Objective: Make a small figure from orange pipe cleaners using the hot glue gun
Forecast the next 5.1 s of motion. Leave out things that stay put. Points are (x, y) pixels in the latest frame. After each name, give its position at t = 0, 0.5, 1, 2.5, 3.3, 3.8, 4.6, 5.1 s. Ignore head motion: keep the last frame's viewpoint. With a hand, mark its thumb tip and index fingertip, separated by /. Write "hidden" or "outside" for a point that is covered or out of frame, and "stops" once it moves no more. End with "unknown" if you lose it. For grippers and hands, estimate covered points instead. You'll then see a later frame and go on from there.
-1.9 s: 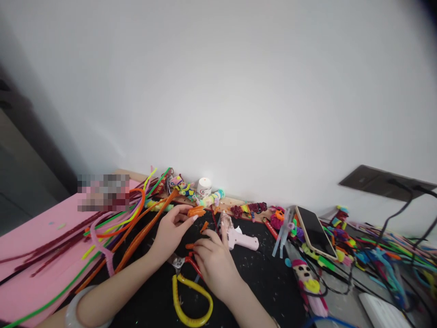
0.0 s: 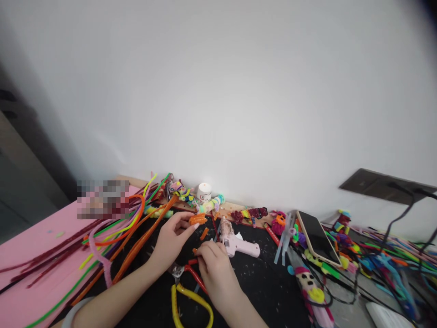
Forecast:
orange pipe cleaner figure body: (197, 220) (200, 224) (207, 232) (211, 240) (212, 239) (211, 238) (213, 237) (216, 244)
short orange pipe cleaner piece: (195, 251) (215, 241) (220, 237) (217, 242) (216, 241) (218, 238) (219, 239) hidden
left hand: (197, 224)/(194, 217) (199, 228)/(198, 220) (204, 239)/(205, 231) (207, 247)/(212, 242) (208, 248)/(211, 241) (209, 247)/(213, 242) (209, 244)/(211, 243) (210, 250)/(210, 244)
right hand: (203, 255)/(194, 258) (221, 254)/(209, 250) (222, 244)/(223, 244) (215, 245)/(218, 250) (219, 245)/(219, 253) (221, 246)/(218, 252) (221, 247)/(219, 253) (221, 253)/(220, 235)

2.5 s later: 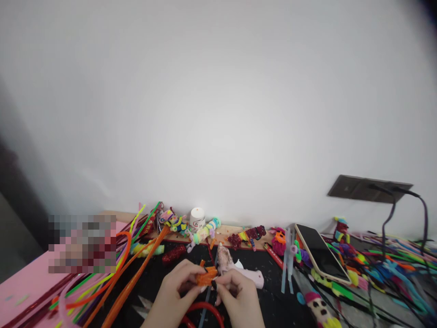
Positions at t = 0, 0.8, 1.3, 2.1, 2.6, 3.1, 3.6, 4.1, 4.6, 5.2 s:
left hand: (203, 285)/(207, 278) (204, 286)/(207, 277) (204, 286)/(208, 278) (204, 282)/(207, 279) (205, 290)/(206, 282) (204, 289)/(206, 281) (205, 287)/(208, 282) (203, 286)/(208, 276) (204, 288)/(208, 280) (207, 288)/(204, 291)
right hand: (212, 282)/(215, 287) (216, 280)/(217, 290) (218, 281)/(216, 290) (218, 282)/(218, 292) (219, 291)/(216, 268) (219, 290)/(213, 272) (218, 292)/(213, 271) (218, 289)/(214, 272) (219, 289)/(215, 277) (218, 289)/(216, 285)

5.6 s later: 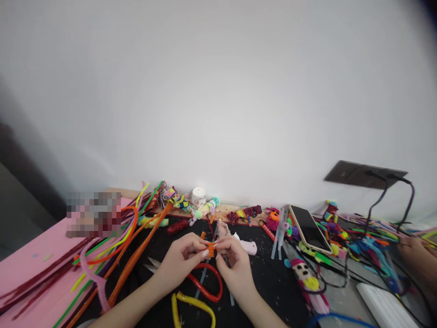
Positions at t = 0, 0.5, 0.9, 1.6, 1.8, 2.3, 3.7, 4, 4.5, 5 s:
pink hot glue gun: (232, 239) (232, 239) (232, 239) (232, 239) (232, 239) (232, 239) (238, 240) (231, 248) (225, 254) (227, 251)
orange pipe cleaner figure body: (211, 248) (211, 249) (211, 249) (211, 248) (210, 249) (210, 249) (201, 236) stops
left hand: (208, 252)/(206, 257) (209, 253)/(206, 258) (209, 254)/(206, 259) (208, 252)/(207, 255) (209, 252)/(207, 256) (209, 256)/(209, 248) (202, 242)/(201, 231) (200, 244)/(200, 233) stops
right hand: (217, 253)/(216, 251) (217, 254)/(217, 256) (218, 254)/(218, 258) (217, 253)/(216, 252) (217, 253)/(216, 255) (219, 247)/(218, 247) (237, 247)/(233, 242) (229, 257)/(233, 263) (223, 261)/(229, 268) (225, 258)/(230, 265)

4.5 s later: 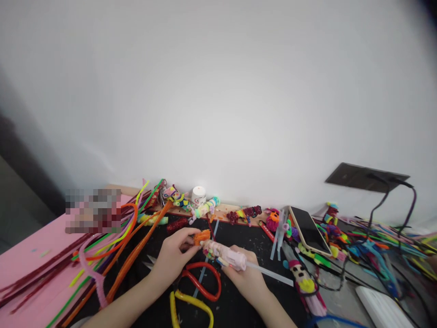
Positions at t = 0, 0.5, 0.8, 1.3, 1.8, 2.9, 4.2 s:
pink hot glue gun: (225, 254) (227, 251) (228, 250) (229, 248) (233, 246) (225, 254) (226, 253)
right hand: (222, 261)/(228, 268) (224, 258)/(229, 265) (226, 258)/(230, 264) (227, 256)/(228, 261) (231, 253)/(233, 260) (225, 261)/(229, 268) (224, 258)/(228, 266)

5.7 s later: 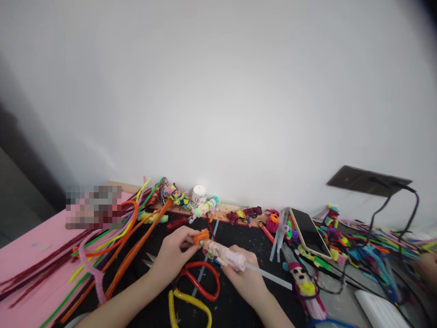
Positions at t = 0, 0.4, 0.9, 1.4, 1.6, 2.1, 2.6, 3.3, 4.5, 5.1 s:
pink hot glue gun: (225, 254) (227, 252) (228, 250) (233, 242) (234, 236) (233, 238) stops
orange pipe cleaner figure body: (201, 237) (200, 236) (199, 235) (196, 228) (193, 224) (197, 229) (213, 254) (224, 241) (221, 247) (214, 253)
short orange pipe cleaner piece: hidden hidden hidden (200, 237) (200, 237) (200, 237) (200, 237) (200, 237) (213, 233) hidden
left hand: (198, 244)/(200, 238) (199, 243)/(200, 236) (199, 243)/(200, 237) (195, 234)/(193, 227) (193, 230)/(190, 222) (198, 235)/(193, 225) (211, 266)/(209, 250) (196, 243)/(201, 239) (206, 249)/(211, 237) (211, 263)/(217, 249)
right hand: (223, 259)/(227, 268) (224, 258)/(229, 267) (225, 257)/(228, 264) (235, 248)/(232, 243) (244, 249)/(237, 233) (248, 255)/(239, 228) (223, 263)/(217, 245) (233, 251)/(229, 237) (229, 255)/(224, 241) (223, 262)/(219, 246)

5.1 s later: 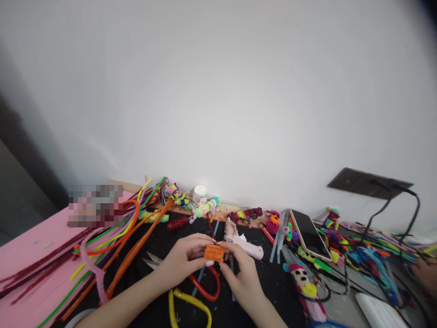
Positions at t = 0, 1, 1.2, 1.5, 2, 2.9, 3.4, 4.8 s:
orange pipe cleaner figure body: (214, 253) (214, 253) (210, 244) (208, 240) (209, 244) (211, 250) stops
short orange pipe cleaner piece: hidden (224, 245) (227, 240) (225, 241) (215, 252) (212, 256) stops
left hand: (212, 263)/(218, 249) (211, 262)/(216, 249) (208, 251)/(211, 238) (207, 248)/(208, 237) (207, 252)/(211, 241) (206, 257)/(214, 246) (207, 261)/(215, 247) (210, 257)/(214, 247)
right hand: (224, 262)/(219, 246) (235, 249)/(229, 246) (239, 247)/(233, 243) (234, 249)/(230, 245) (223, 256)/(225, 258) (219, 255)/(223, 262) (218, 255)/(224, 262) (223, 256)/(226, 256)

